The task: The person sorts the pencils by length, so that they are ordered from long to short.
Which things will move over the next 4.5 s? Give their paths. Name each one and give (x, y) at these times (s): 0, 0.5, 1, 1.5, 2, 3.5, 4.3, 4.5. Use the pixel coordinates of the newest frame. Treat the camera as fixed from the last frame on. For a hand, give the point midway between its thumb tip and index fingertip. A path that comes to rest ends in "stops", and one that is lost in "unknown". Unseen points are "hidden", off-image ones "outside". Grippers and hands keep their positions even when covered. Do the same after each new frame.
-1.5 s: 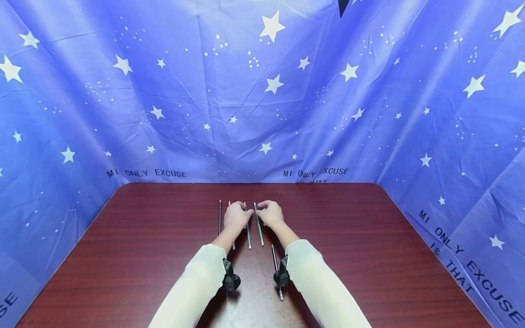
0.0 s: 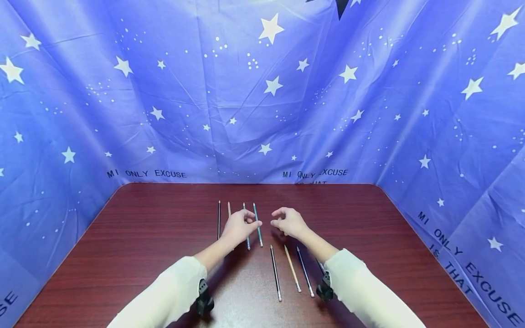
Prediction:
black pencil: (276, 272) (276, 272) (276, 272) (276, 272) (276, 273) (268, 273) (271, 260) (270, 255)
dark blue pencil: (305, 272) (305, 272) (305, 272) (305, 272) (304, 272) (309, 264) (301, 252) (299, 249)
left hand: (261, 221) (266, 236) (276, 256) (277, 258) (279, 257) (276, 258) (274, 243) (273, 239)
right hand: (276, 220) (289, 233) (300, 247) (299, 255) (301, 256) (302, 253) (298, 239) (296, 236)

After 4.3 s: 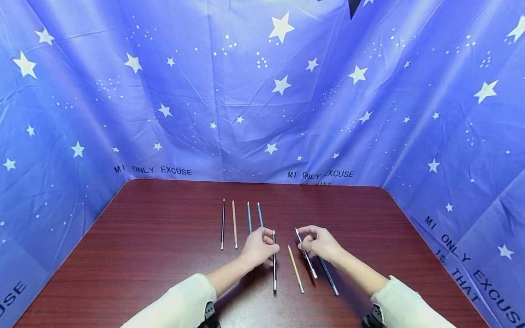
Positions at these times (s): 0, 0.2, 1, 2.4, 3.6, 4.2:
black pencil: (275, 260) (274, 255) (274, 250) (274, 223) stops
dark blue pencil: (306, 253) (304, 250) (294, 248) (300, 244) stops
left hand: (279, 243) (278, 239) (274, 234) (276, 209) stops
right hand: (302, 240) (300, 236) (294, 234) (298, 231) stops

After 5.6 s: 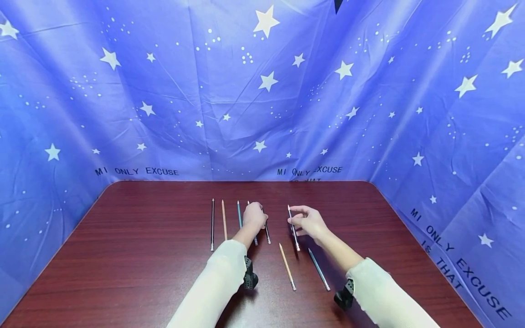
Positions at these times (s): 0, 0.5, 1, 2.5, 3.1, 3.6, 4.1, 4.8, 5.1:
dark blue pencil: (294, 228) (287, 223) (284, 221) (280, 222) stops
right hand: (293, 216) (287, 211) (284, 211) (279, 214) (279, 213) (279, 214) (279, 214) (279, 214) (283, 214)

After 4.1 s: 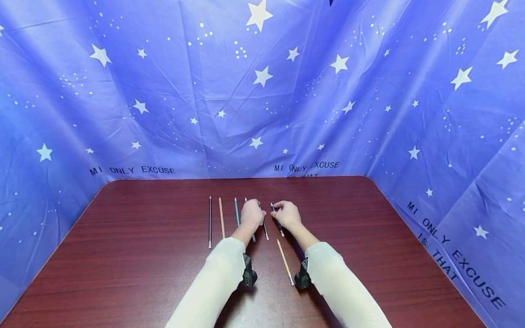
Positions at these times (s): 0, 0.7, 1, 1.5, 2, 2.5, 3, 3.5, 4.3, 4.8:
left hand: (266, 209) (268, 208) (268, 208) (273, 215) (278, 231) (282, 247) stops
right hand: (276, 211) (277, 211) (280, 210) (292, 213) (301, 227) (310, 246) (311, 250) stops

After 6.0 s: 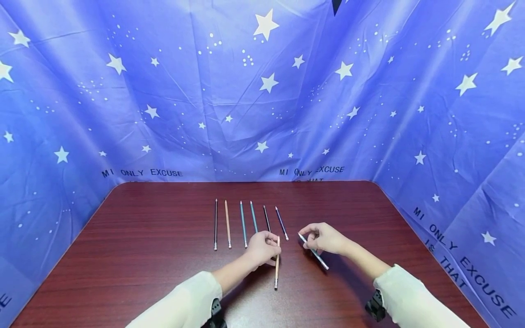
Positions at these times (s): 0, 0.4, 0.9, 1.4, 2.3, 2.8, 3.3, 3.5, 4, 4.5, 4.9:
light orange pencil: (277, 262) (272, 258) (269, 253) (269, 250) (271, 248) (274, 242) (280, 233) (282, 228) (287, 220) (290, 218) (292, 219)
teal pencil: (313, 251) (309, 249) (301, 246) (292, 246) (289, 243) (293, 240) (299, 237) (302, 235) (304, 232) stops
left hand: (283, 249) (277, 244) (273, 238) (271, 234) (271, 231) (274, 228) (280, 218) (282, 215) (287, 207) (290, 205) (293, 206)
right hand: (307, 242) (303, 238) (297, 234) (289, 236) (286, 231) (291, 229) (297, 225) (299, 223) (302, 220) stops

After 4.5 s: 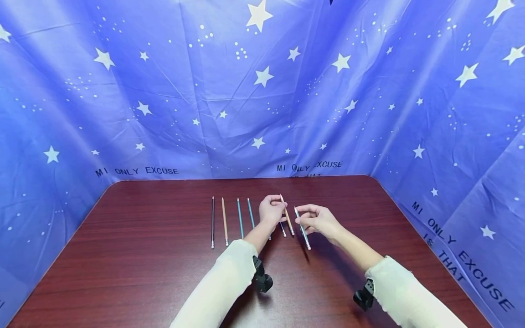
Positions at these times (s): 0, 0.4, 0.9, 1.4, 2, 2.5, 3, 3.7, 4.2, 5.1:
teal pencil: (303, 228) (304, 228) (306, 225) (308, 224) (311, 222) (311, 222) (312, 223) (312, 221) (309, 219) (306, 217)
left hand: (287, 202) (291, 203) (290, 203) (290, 202) (294, 205) (294, 206) stops
right hand: (300, 217) (301, 216) (304, 214) (307, 213) (309, 211) (309, 210) (310, 212) (311, 212) (309, 209) (305, 208)

